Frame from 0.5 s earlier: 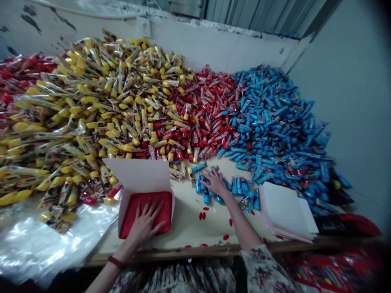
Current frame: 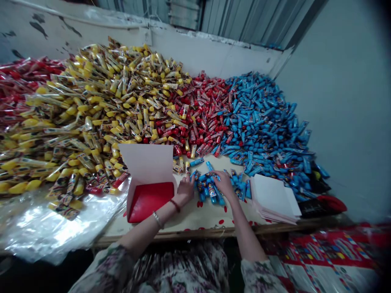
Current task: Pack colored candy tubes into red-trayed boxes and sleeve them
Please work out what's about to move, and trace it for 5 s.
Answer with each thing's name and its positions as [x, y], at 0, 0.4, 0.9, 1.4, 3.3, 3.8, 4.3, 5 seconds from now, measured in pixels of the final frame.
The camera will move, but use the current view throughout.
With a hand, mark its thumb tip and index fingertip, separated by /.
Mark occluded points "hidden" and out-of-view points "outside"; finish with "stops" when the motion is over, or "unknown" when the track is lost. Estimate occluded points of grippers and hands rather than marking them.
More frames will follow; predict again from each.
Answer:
first pair of blue candy tubes: hidden [196, 181] [198, 187] [190, 189] [126, 204] [132, 202] [131, 198] [128, 189]
second pair of blue candy tubes: hidden [207, 168] [208, 162] [215, 163] [145, 184] [140, 184] [146, 184] hidden
left hand: [191, 188]/[194, 177] [196, 186]/[197, 176] [200, 190]/[196, 185] [191, 194]/[186, 188] [137, 187]/[133, 186] [143, 185]/[137, 183] [132, 188]/[134, 187] [122, 197]/[125, 193]
right hand: [214, 176]/[211, 172] [209, 174]/[204, 171] [207, 166]/[208, 159] [214, 164]/[215, 159] [147, 181]/[141, 183] [143, 181]/[139, 183] [148, 182]/[143, 184] unknown

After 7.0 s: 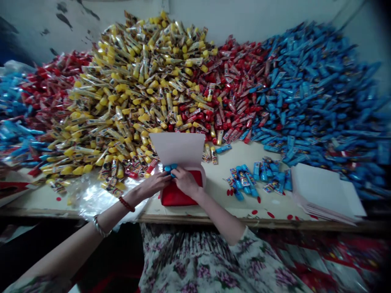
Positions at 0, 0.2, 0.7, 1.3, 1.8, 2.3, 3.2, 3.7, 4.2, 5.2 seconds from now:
third pair of blue candy tubes: hidden hidden [236, 185] [223, 179] [196, 197] [159, 190] [160, 185] [164, 189] [167, 186] [163, 196]
fourth pair of blue candy tubes: hidden hidden [243, 176] [247, 184] [254, 191] [184, 184] [179, 181] [185, 184] [188, 190] [176, 192]
right hand: [175, 178]/[171, 176] [178, 181]/[176, 172] [241, 171]/[241, 164] [258, 187]/[247, 181] [253, 195]/[248, 187] [183, 184]/[178, 183] [176, 186]/[173, 188] [180, 185]/[179, 180] [189, 186]/[185, 182] [183, 196]/[172, 198]

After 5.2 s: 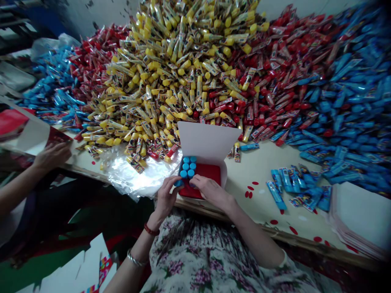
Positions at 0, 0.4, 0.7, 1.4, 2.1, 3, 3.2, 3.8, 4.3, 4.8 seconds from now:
blue candy tube: [276, 195] [276, 195] [276, 195] [276, 195] [255, 197] [172, 193] [177, 196] [178, 195] [169, 193] [181, 193]
blue candy tube: hidden hidden hidden [311, 200] [296, 189] [201, 192] [196, 194] stops
left hand: [180, 185]/[181, 179] [180, 185]/[182, 178] [182, 185]/[183, 178] [188, 193]/[185, 181] [263, 223]/[264, 221] [170, 198]/[166, 191] [174, 202]/[176, 193] [173, 200]/[180, 191] [167, 197]/[169, 192] [176, 208]/[181, 212]
right hand: [200, 186]/[188, 186] [197, 186]/[190, 181] [196, 186]/[191, 182] [244, 184]/[240, 177] [290, 185]/[296, 179] [205, 197]/[204, 192] [199, 198]/[195, 193] [195, 195]/[192, 192] [196, 199]/[192, 197] [197, 198]/[193, 195]

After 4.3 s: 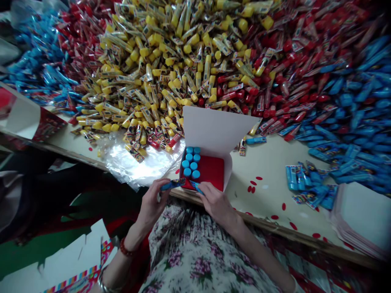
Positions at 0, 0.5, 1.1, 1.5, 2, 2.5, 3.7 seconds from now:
blue candy tube: [172, 185] [184, 185] [184, 174] [184, 174] [184, 177] [184, 180] [184, 180]
blue candy tube: [197, 188] [199, 187] [195, 181] stops
small heap of blue candy tubes: [310, 186] [310, 186] [310, 186] [310, 186] [310, 186] [320, 182] [314, 174]
left hand: [170, 189]/[171, 184] [179, 201]/[183, 204] [181, 187]/[179, 197] [183, 193]/[185, 199] [188, 170]/[183, 153] unknown
right hand: [199, 192]/[195, 189] [200, 191]/[196, 188] [198, 185]/[193, 183] [195, 186]/[188, 183] [192, 166]/[198, 152] [311, 182]/[320, 172] [260, 121]/[261, 121]

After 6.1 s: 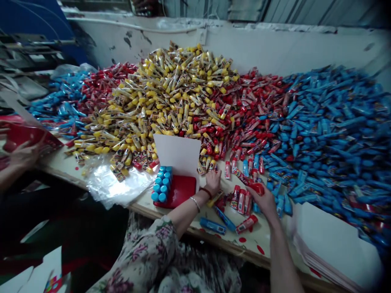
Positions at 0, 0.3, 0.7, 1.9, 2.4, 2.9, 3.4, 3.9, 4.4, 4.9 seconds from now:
first bunch of red candy tubes: [213, 177] [187, 188] [171, 173] [174, 173] [179, 172] [170, 178] [174, 174] [175, 176] [170, 177] [174, 176]
second bunch of red candy tubes: [250, 183] [242, 189] [189, 176] [191, 173] [201, 181] [191, 179] [185, 176] [184, 176] [199, 176] [192, 180]
left hand: [218, 179]/[220, 175] [190, 182]/[187, 181] [175, 170]/[172, 168] [176, 171]/[173, 172] [180, 174]/[180, 174] [178, 169]/[175, 170] [176, 168]/[174, 170] [177, 176]/[178, 174] [178, 170]/[171, 170] [170, 179]/[174, 180]
right hand: [248, 186]/[252, 185] [240, 190]/[240, 185] [194, 179]/[187, 174] [184, 173]/[188, 167] [199, 178]/[198, 183] [186, 178]/[186, 171] [185, 176]/[183, 169] [186, 178]/[185, 170] [197, 173]/[195, 169] [192, 181]/[192, 176]

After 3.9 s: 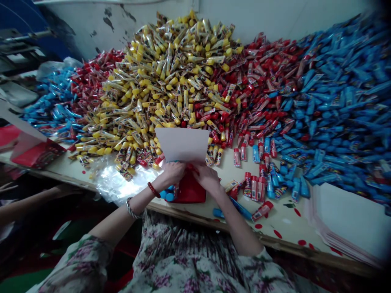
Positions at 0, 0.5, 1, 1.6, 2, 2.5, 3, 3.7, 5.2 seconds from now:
second bunch of red candy tubes: [192, 169] [208, 168] [200, 173] [191, 169] stops
left hand: [185, 171]/[186, 168] [185, 165]/[178, 165] [178, 175]/[182, 175] [177, 180]/[184, 179] [183, 178]/[184, 180] [178, 179]/[183, 181] [180, 174]/[183, 178] [181, 177]/[187, 180] [202, 185]/[205, 179]
right hand: [194, 172]/[192, 163] [206, 166]/[202, 162] [201, 175]/[200, 169] [205, 179]/[190, 176] [195, 173]/[187, 176] [195, 176]/[189, 179] [197, 176]/[190, 171] [205, 180]/[200, 176] [259, 179]/[261, 174]

